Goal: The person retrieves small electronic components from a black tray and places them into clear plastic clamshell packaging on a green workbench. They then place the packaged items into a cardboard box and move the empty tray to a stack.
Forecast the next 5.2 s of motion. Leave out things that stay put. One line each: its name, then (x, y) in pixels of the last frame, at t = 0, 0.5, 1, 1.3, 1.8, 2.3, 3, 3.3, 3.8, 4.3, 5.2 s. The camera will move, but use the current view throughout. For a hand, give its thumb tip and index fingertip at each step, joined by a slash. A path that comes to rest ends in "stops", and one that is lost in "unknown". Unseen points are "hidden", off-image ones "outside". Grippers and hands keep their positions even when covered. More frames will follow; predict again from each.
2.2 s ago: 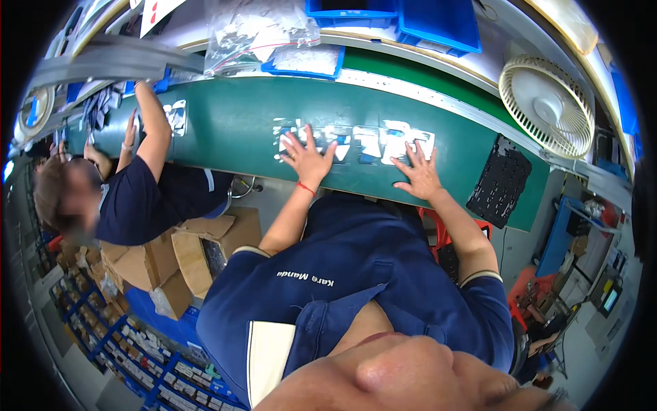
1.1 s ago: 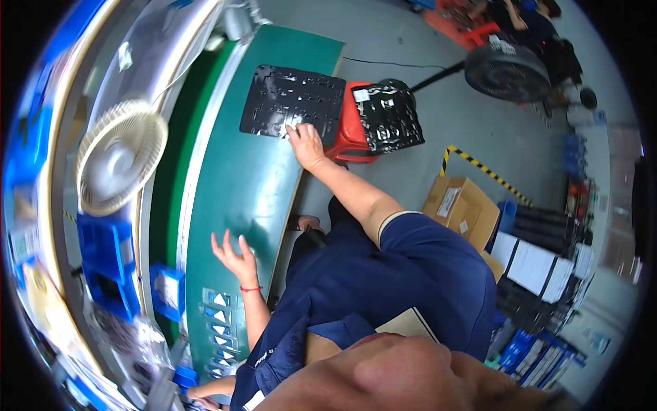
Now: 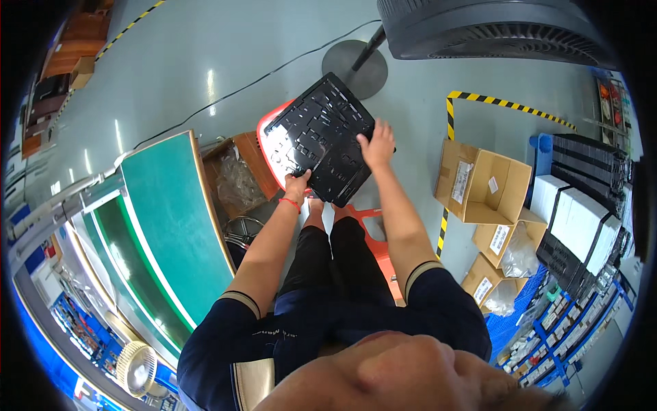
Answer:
black molded plastic tray: (311, 134) (303, 163) (312, 183) (398, 196) (522, 242) (542, 257) (568, 231) (567, 240) (568, 240) (576, 274) (533, 330)
black tray with white label: (347, 173) (330, 117) (367, 166) (471, 179) (557, 242) (549, 278) (596, 275) (606, 251) stops
left hand: (309, 170)/(296, 172) (283, 177)/(278, 175) (273, 179)/(291, 180) (378, 170)/(382, 157) (532, 203)/(527, 191) (538, 224)/(536, 219) (568, 230)/(567, 220) (567, 247)/(567, 237) (569, 246)/(568, 236) (576, 267)/(576, 264) (532, 322)/(533, 320)
right hand: (361, 135)/(380, 120) (355, 149)/(361, 141) (368, 176)/(377, 171) (431, 219)/(441, 205) (505, 270)/(502, 262) (525, 277)/(525, 274) (587, 278)/(585, 280) (604, 248)/(600, 248) (607, 240)/(603, 234) (495, 290)/(494, 291) (431, 357)/(431, 354)

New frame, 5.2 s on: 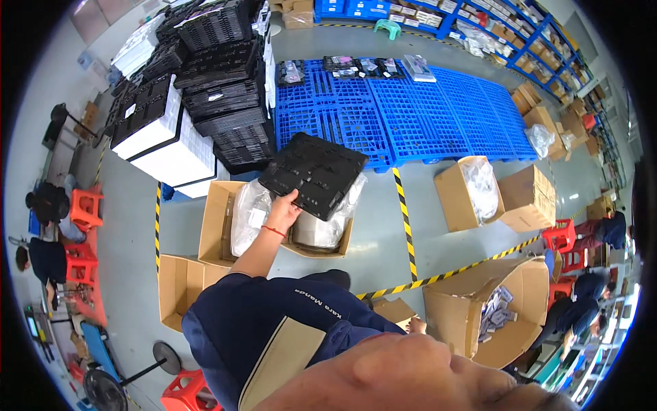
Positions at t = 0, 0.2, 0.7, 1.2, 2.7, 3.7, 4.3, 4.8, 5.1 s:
black molded plastic tray: (313, 175) (282, 145) (219, 81) hidden hidden hidden hidden hidden hidden
large clear plastic bag: (296, 407) (296, 407) (296, 407) (296, 407) (296, 407) outside outside outside (187, 387)
worn cardboard box of clear packaging: (395, 311) (395, 311) (395, 311) (395, 311) (395, 311) (388, 344) (383, 351) stops
left hand: (296, 190)/(296, 185) (271, 165)/(269, 159) (211, 97)/(209, 98) (274, 100)/(274, 104) (422, 290)/(417, 289) (353, 314)/(363, 302) (361, 323)/(371, 318) (370, 328)/(371, 325) (371, 322)/(372, 319)
right hand: (412, 319)/(410, 318) (399, 294)/(399, 294) (444, 250)/(444, 250) (438, 218)/(439, 223) (346, 342)/(337, 353) (293, 408)/outside (300, 410)/outside outside (158, 383)/(150, 381)

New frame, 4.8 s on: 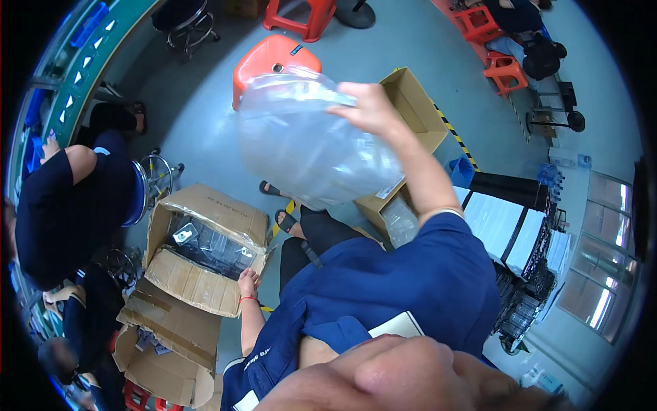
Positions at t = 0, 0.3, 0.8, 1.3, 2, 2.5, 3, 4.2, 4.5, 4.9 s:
large clear plastic bag: (313, 142) (480, 165) (477, 108) (436, 88) (387, 121) (394, 120) hidden hidden hidden hidden
worn cardboard box of clear packaging: (207, 250) (207, 250) (207, 250) (207, 250) (207, 250) (207, 250) (207, 250) (221, 270) (255, 340) (314, 395)
left hand: (250, 269)/(250, 268) (254, 271)/(254, 270) (307, 201)/(305, 200) (308, 232)/(306, 232) (328, 213)/(323, 214) (325, 253)/(324, 253) (296, 266)/(299, 265) (285, 285)/(289, 282) (324, 339)/(329, 335) (377, 379)/(381, 375)
right hand: (331, 110)/(338, 98) (492, 143)/(502, 140) (465, 125)/(464, 123) (400, 85)/(400, 86) (379, 157)/(378, 151) (381, 130)/(386, 118) (225, 166)/(222, 156) (162, 254)/(158, 251) (180, 348)/(182, 348) outside

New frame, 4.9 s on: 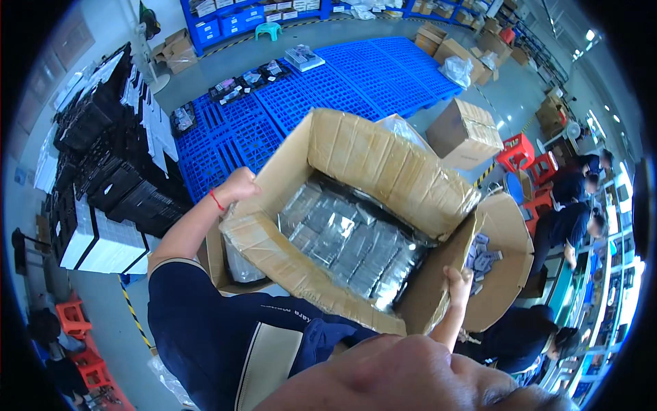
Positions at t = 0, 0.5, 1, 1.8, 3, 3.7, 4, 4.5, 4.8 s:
worn cardboard box of clear packaging: (351, 226) (323, 95) (306, 28) outside outside outside outside (438, 7) (453, 23)
left hand: (259, 191)/(252, 190) (228, 113)/(225, 115) (227, 51)/(228, 53) outside outside outside outside outside (438, 12)/(438, 12)
right hand: (449, 269)/(448, 273) (386, 77)/(386, 80) (339, 11)/(342, 14) outside outside outside outside/(427, 1) (452, 11)/(452, 12) (466, 26)/(466, 27)

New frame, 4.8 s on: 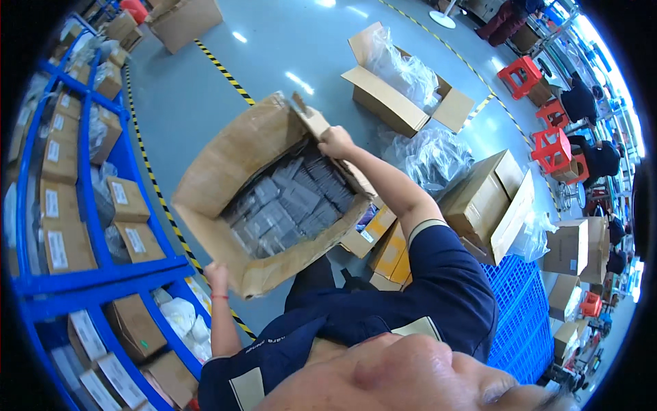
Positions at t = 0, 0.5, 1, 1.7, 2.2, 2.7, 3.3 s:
worn cardboard box of clear packaging: (275, 195) (344, 157) (350, 149) (350, 149) (350, 149) hidden hidden
left hand: (223, 264)/(225, 266) (303, 206)/(301, 212) (301, 204)/(293, 209) (421, 363)/(419, 357) (444, 321)/(444, 319) (500, 337)/(501, 336) (527, 329)/(527, 325)
right hand: (322, 145)/(326, 144) (388, 133)/(389, 131) (363, 322)/(361, 321) (310, 404)/(308, 402) (389, 409)/(388, 407) (429, 402)/(427, 401) (499, 400)/(498, 401)

